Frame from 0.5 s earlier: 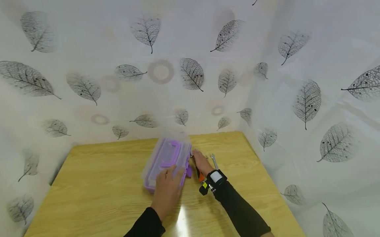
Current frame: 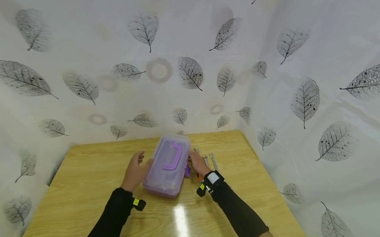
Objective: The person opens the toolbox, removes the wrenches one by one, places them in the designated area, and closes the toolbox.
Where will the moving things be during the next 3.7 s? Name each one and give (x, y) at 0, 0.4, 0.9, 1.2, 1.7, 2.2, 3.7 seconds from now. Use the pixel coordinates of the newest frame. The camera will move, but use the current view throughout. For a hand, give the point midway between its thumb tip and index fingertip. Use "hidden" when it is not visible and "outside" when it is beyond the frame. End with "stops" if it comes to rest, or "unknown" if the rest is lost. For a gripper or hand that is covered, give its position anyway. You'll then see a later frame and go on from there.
purple plastic toolbox with clear lid: (168, 167) (164, 166) (159, 168) stops
left hand: (150, 157) (147, 167) (134, 157) (132, 150) (132, 149) (131, 142) (167, 164)
right hand: (187, 152) (180, 150) (182, 147) (187, 146) (185, 146) (185, 144) (178, 156)

